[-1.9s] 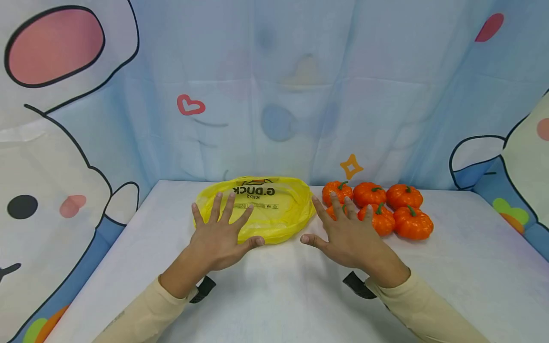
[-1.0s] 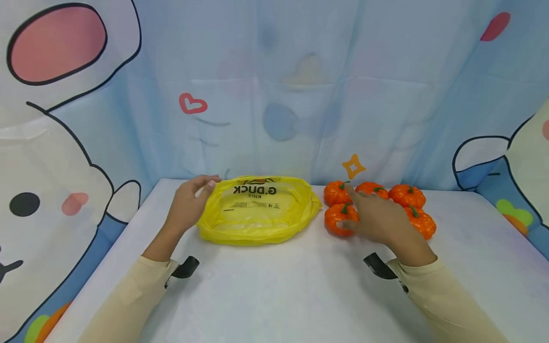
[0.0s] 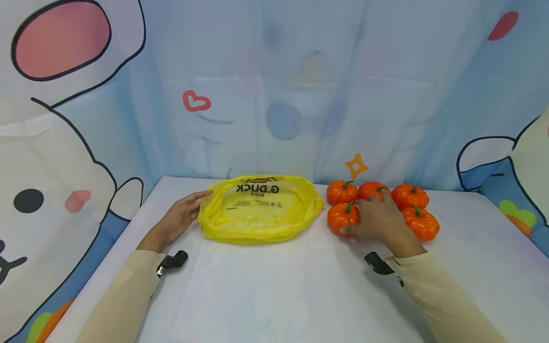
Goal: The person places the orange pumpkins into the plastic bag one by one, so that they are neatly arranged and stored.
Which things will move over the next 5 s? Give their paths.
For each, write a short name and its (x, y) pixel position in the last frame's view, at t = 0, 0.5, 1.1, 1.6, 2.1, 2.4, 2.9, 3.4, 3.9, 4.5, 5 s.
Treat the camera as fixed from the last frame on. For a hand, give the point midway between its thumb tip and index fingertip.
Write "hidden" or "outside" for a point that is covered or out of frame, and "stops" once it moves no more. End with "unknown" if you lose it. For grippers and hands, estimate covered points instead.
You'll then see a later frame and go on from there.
small orange pumpkin: (343, 218) (342, 217) (339, 211) (323, 212) (316, 209) (316, 206) (304, 210) (288, 201) (248, 200) (236, 196) (235, 196)
right hand: (363, 218) (361, 225) (360, 214) (344, 212) (335, 207) (332, 205) (321, 208) (306, 197) (267, 195) (260, 192) (258, 192)

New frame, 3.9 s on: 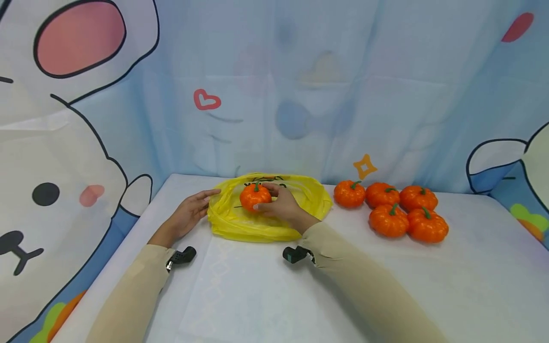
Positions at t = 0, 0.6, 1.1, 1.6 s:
small orange pumpkin: (256, 198) (244, 195) stops

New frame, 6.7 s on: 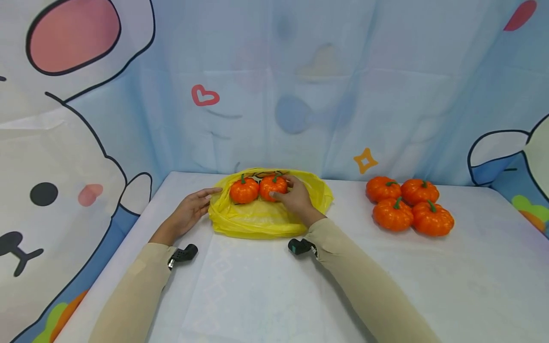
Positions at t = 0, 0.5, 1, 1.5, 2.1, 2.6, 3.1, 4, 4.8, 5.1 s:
small orange pumpkin: (433, 219) (433, 219) (433, 219) (433, 219) (433, 219) (433, 220) (435, 218) (440, 200) (341, 188) (313, 185)
right hand: (292, 184) (297, 181) (350, 185) (454, 185) (457, 204) (450, 210) (451, 210) (453, 192) (360, 184) (333, 182)

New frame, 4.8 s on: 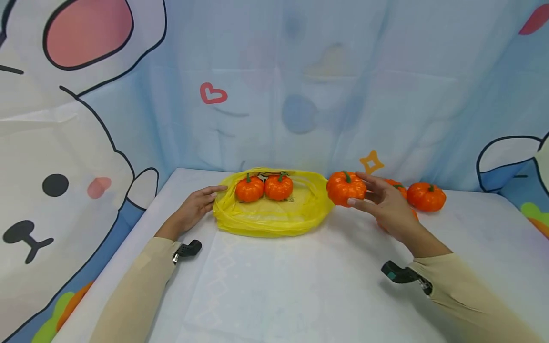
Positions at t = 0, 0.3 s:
small orange pumpkin: (347, 189) (318, 185)
right hand: (365, 185) (338, 183)

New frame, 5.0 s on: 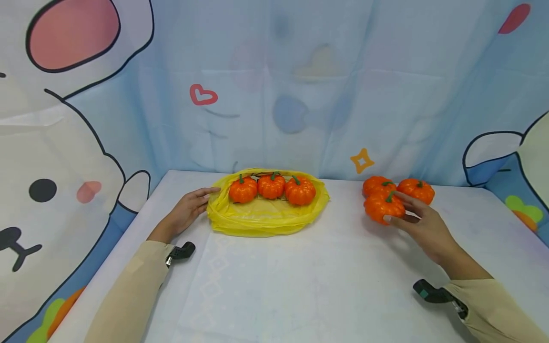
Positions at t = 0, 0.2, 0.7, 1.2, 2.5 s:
small orange pumpkin: (384, 208) (374, 207) (332, 207) (269, 201) (233, 211)
right hand: (401, 203) (392, 202) (349, 202) (288, 197) (251, 208)

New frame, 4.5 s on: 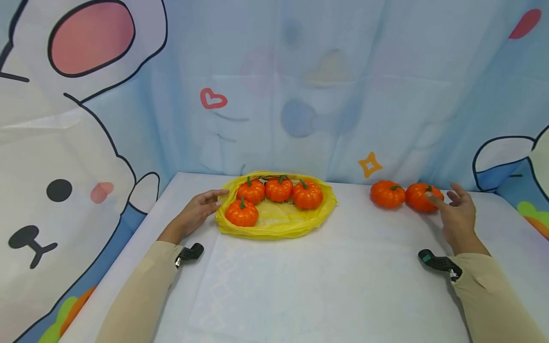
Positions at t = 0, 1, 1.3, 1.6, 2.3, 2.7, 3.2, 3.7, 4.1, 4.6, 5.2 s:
small orange pumpkin: (424, 198) (423, 197) (425, 197) (428, 191) (396, 176) (339, 186) (282, 204) (274, 210) stops
right hand: (453, 187) (443, 192) (446, 191) (447, 185) (415, 169) (355, 181) (299, 200) (290, 204) (290, 204) (313, 199) (415, 170)

